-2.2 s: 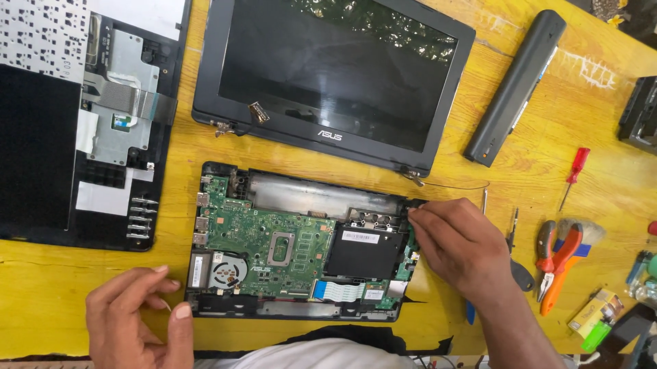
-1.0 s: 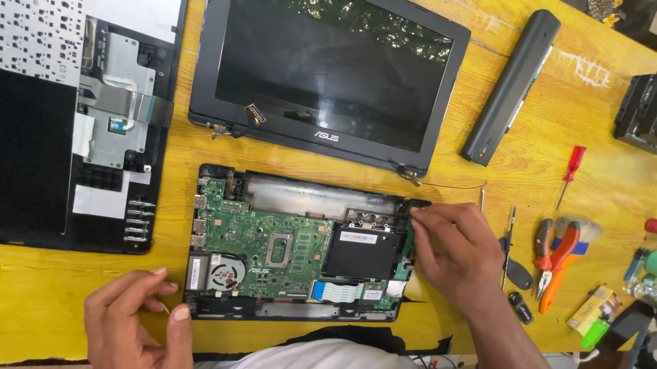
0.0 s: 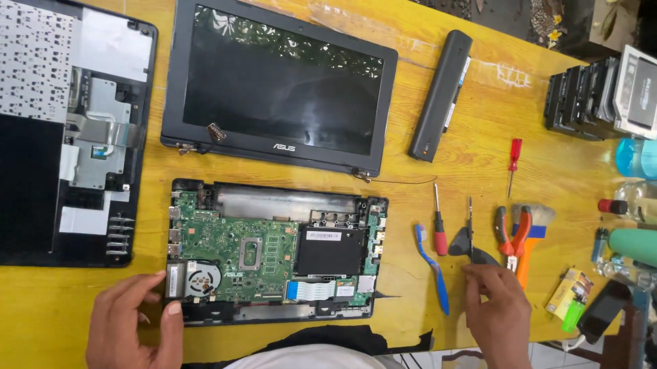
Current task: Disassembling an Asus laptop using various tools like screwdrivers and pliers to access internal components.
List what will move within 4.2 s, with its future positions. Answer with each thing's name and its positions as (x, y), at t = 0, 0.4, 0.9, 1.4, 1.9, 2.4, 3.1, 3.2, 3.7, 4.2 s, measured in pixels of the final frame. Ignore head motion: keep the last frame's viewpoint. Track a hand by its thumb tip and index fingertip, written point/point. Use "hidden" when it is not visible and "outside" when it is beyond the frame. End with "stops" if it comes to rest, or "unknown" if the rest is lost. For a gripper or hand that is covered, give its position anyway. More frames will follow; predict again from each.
long screwdriver with translucent red handle: (471, 256) (485, 273) (423, 365) outside (508, 326) (573, 330) (502, 298) (503, 303) (499, 314) (499, 320)
left hand: (175, 302)/(159, 274) (179, 301)/(157, 273) (285, 337)/(287, 292) (344, 284)/(352, 277) (406, 208)/(411, 219) (345, 246)/(348, 223) (336, 250)/(341, 225) stops
right hand: (472, 277)/(465, 268) (490, 293)/(480, 296) (426, 354)/(427, 359) (414, 365)/outside (474, 311)/(470, 302) (514, 315)/(505, 299) (427, 257)/(426, 248) (426, 257)/(426, 249) (427, 258)/(425, 250) (431, 259)/(429, 248)

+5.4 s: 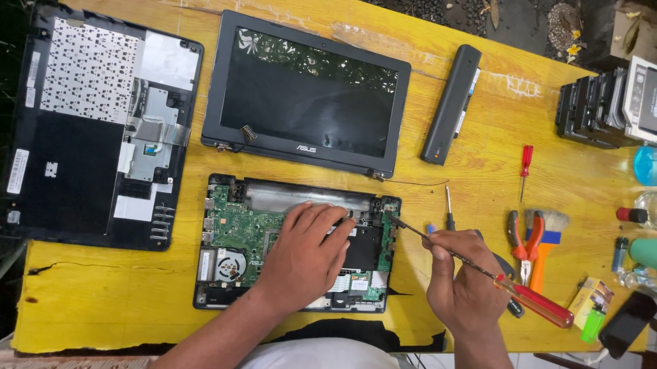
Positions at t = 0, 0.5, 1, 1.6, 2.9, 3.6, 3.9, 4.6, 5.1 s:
laptop base with green motherboard: (297, 245) (297, 245) (297, 249) (297, 257) (307, 279) (251, 291) (176, 269) (236, 271) (272, 268)
long screwdriver with translucent red handle: (480, 271) (458, 279) (465, 302) (429, 302) (477, 307) (409, 314) (417, 287) (383, 264) (438, 268)
left hand: (347, 245)/(353, 223) (346, 245)/(353, 223) (233, 269)/(212, 234) (217, 274)/(209, 280) (125, 277)/(162, 288) (102, 288)/(135, 251) (49, 338)/(12, 248) (120, 309)/(120, 263) (196, 297)/(150, 234)
right hand: (436, 250)/(435, 241) (440, 264)/(444, 261) (454, 287)/(445, 270) (421, 295)/(412, 269) (456, 311)/(448, 287) (386, 338)/(386, 327) (389, 292)/(399, 282) (369, 262)/(369, 259) (418, 265)/(418, 262)

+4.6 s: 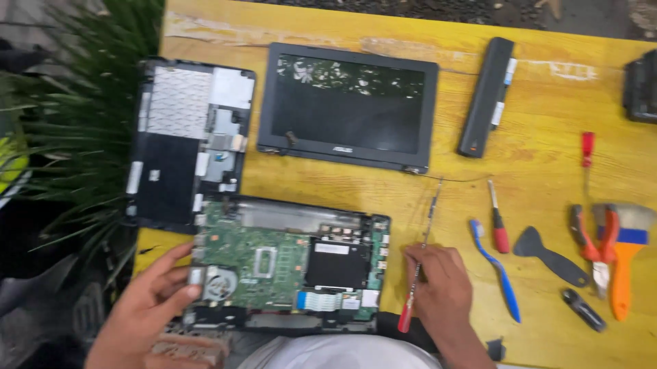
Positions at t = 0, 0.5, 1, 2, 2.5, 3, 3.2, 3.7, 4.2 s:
laptop base with green motherboard: (288, 266) (319, 262) (358, 264) (350, 262) stops
long screwdriver with translucent red handle: (421, 256) (479, 260) (469, 263) (459, 298) (487, 297) (479, 290) (483, 289) (518, 312) (541, 311)
left hand: (197, 286)/(198, 251) (252, 277)/(218, 225) (301, 294)/(261, 248) (431, 311)/(437, 304) (420, 274)/(422, 266) (416, 231)/(420, 223) (417, 228)/(418, 221) (428, 239)/(432, 232) (428, 225)/(432, 219)
right hand: (407, 254)/(407, 251) (458, 258)/(457, 254) (446, 257)/(450, 261) (436, 309)/(445, 304) (476, 305)/(467, 298) (476, 305)/(462, 294) (491, 308)/(471, 289) (545, 336)/(520, 319) (538, 309)/(514, 290)

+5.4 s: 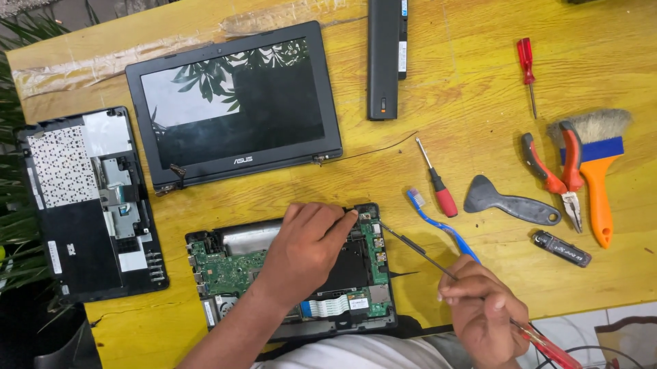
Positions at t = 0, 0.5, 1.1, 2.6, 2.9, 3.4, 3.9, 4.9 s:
long screwdriver with translucent red handle: (477, 294) (481, 301) (481, 305) (517, 221) (473, 205) (465, 201) (471, 214) (471, 214)
black plastic scraper: (509, 203) (509, 203) (509, 203) (509, 203) (509, 203) (509, 203) (508, 204) (384, 242)
left hand: (345, 227)/(351, 213) (340, 227)/(352, 214) (339, 224)/(353, 211) (348, 242)/(348, 227) (348, 243)/(348, 228) (347, 242)/(348, 228) (349, 245)/(348, 226) (330, 243)/(340, 221)
right hand: (499, 297)/(445, 294) (502, 305)/(447, 300) (497, 304)/(446, 302) (512, 242)/(513, 222) (481, 222)/(483, 212) (464, 213)/(472, 209) (497, 212)/(510, 185) (380, 248)/(377, 224)

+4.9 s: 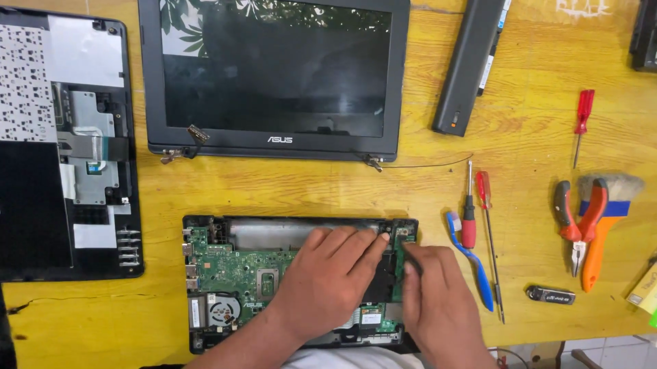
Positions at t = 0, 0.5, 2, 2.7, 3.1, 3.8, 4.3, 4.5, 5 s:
black plastic scraper: (412, 261) (393, 258) (391, 253) (394, 254) (396, 254) (410, 250) stops
left hand: (374, 261)/(385, 238) (366, 255)/(376, 233) (364, 253)/(372, 231) (362, 251)/(373, 228) (364, 252)/(376, 227) stops
right hand: (412, 269)/(410, 242) (405, 257)/(400, 232) (402, 250)/(394, 227) stops

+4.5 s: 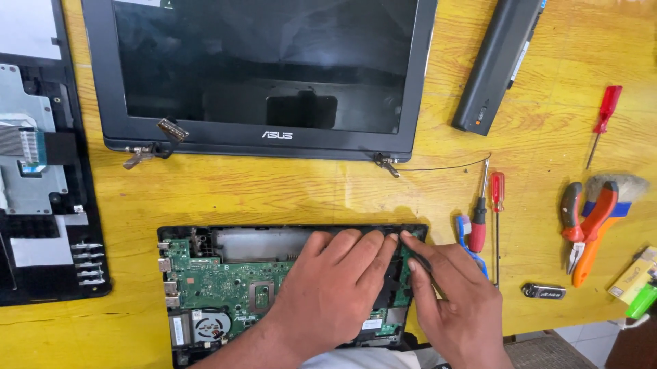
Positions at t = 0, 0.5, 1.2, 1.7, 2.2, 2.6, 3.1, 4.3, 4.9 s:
black plastic scraper: (420, 260) (421, 260) (427, 275) (430, 286) (439, 279) (447, 272) (452, 272) (461, 266) (555, 243)
left hand: (381, 270)/(392, 236) (383, 268)/(392, 236) (395, 262)/(400, 237) (395, 265)/(397, 238) (389, 262)/(390, 241) (385, 265)/(390, 239) (386, 263)/(389, 239) (400, 273)/(408, 240) (397, 265)/(409, 242)
right hand: (414, 261)/(406, 236) (414, 261)/(406, 235) (412, 248)/(409, 240) (413, 257)/(408, 241) (406, 241)/(405, 234) (404, 238)/(404, 236) (404, 243)/(408, 237) (422, 244)/(429, 244) (535, 245)/(577, 215)

